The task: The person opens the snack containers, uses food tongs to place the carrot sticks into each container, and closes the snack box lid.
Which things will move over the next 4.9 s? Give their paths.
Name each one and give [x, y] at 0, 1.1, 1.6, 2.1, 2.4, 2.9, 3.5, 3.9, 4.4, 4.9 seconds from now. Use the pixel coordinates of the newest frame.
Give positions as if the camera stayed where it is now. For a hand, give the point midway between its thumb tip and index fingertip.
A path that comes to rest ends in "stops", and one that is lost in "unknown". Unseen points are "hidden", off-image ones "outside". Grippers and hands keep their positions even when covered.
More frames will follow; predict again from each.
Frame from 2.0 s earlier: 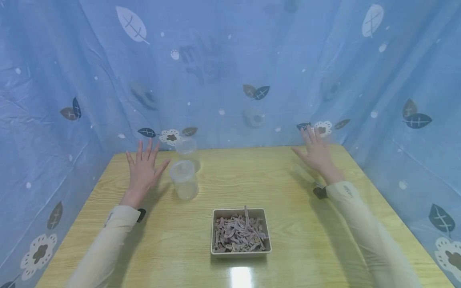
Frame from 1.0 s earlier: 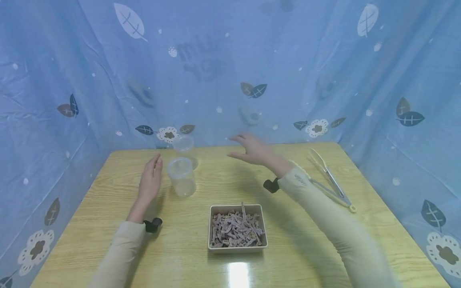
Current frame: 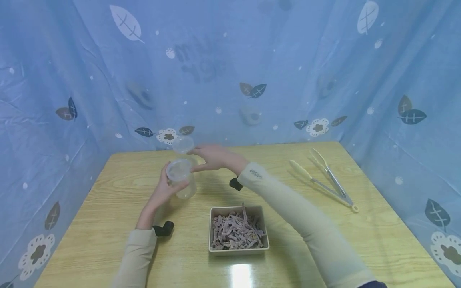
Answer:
clear plastic jar: [182, 182] [187, 180] [198, 177] [208, 179] [213, 181] [221, 183] [225, 181] [226, 175] [227, 180] [228, 185]
round translucent lid: [179, 170] [185, 167] [197, 162] [209, 164] [215, 166] [222, 169] [226, 165] [228, 157] [231, 163] [232, 168]
left hand: [177, 172] [188, 171] [200, 168] [212, 169] [218, 172] [224, 175] [226, 170] [230, 166] [232, 175] [233, 179]
right hand: [188, 163] [186, 165] [196, 162] [208, 165] [214, 167] [220, 171] [224, 164] [227, 157] [226, 166] [224, 171]

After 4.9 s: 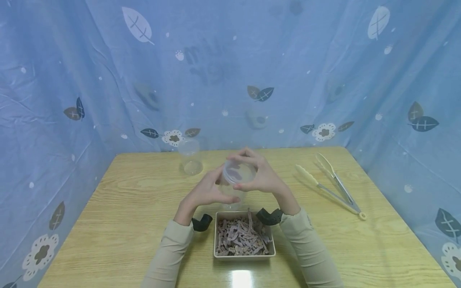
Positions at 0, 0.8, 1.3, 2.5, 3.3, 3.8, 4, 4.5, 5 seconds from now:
clear plastic jar: [236, 188] [239, 196] [234, 190] [232, 183] [232, 186] [230, 187] [229, 187] [232, 183] [225, 169]
round translucent lid: [240, 171] [243, 177] [236, 172] [235, 166] [237, 169] [236, 170] [236, 170] [242, 164] [249, 157]
left hand: [241, 182] [243, 193] [238, 185] [237, 175] [234, 180] [233, 181] [233, 180] [231, 177] [225, 166]
right hand: [232, 174] [242, 176] [246, 167] [236, 168] [240, 169] [240, 170] [240, 170] [246, 164] [252, 157]

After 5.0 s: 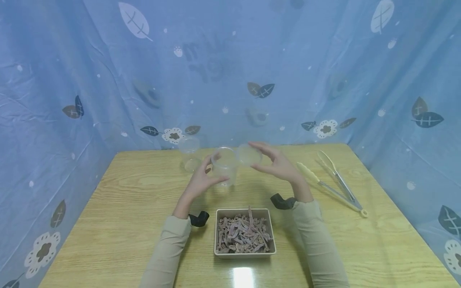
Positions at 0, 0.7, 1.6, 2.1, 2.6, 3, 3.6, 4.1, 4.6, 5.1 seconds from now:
round translucent lid: [249, 155] [254, 159] [255, 167] stops
left hand: [225, 164] [221, 160] [221, 158] [222, 158] [217, 157] [214, 157] [200, 152] [185, 150] [185, 152] [189, 153]
right hand: [252, 155] [256, 157] [254, 168] [253, 169] [253, 166] [254, 158] [244, 146] [218, 146] [203, 146] [197, 147]

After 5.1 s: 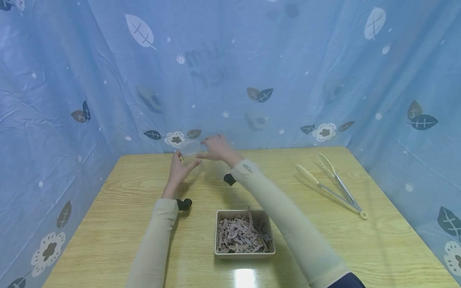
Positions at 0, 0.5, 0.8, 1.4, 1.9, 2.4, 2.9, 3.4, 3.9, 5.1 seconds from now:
clear plastic jar: [192, 159] [192, 159] [191, 159] [196, 160] [206, 164] [215, 169] [226, 177] [230, 181] [231, 178] [232, 183]
round translucent lid: [190, 149] [190, 149] [190, 148] [193, 146] [203, 150] [214, 156] [226, 162] [232, 169] [234, 165] [235, 170]
left hand: [191, 155] [190, 156] [190, 156] [191, 155] [203, 156] [217, 162] [231, 170] [236, 177] [238, 170] [238, 179]

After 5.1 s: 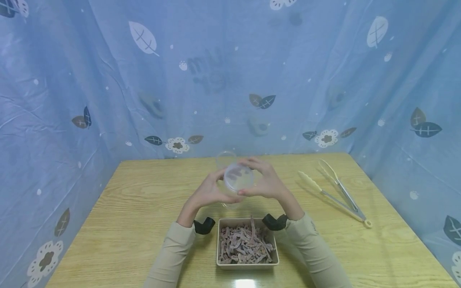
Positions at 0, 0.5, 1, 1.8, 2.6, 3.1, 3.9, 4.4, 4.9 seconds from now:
clear plastic jar: [235, 190] [236, 195] [236, 195] [234, 184] [237, 199] [238, 199] [234, 183] [234, 184] [233, 189]
left hand: [241, 186] [241, 191] [241, 189] [244, 177] [242, 193] [242, 192] [241, 174] [239, 175] [241, 182]
right hand: [239, 179] [239, 184] [241, 180] [238, 172] [240, 183] [241, 178] [237, 168] [238, 171] [242, 176]

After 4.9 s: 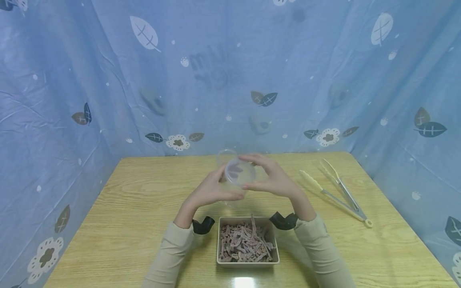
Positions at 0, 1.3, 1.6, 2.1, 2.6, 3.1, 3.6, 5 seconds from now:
clear plastic jar: [234, 187] [230, 186] [227, 184] [224, 185] [223, 189] stops
round translucent lid: [240, 173] [248, 170] [250, 168] [256, 174] [262, 188] [261, 195] stops
left hand: [242, 180] [232, 182] [229, 179] [225, 180] [225, 184] stops
right hand: [243, 174] [252, 170] [253, 168] [259, 174] [263, 187] [261, 192] [261, 196] [305, 177]

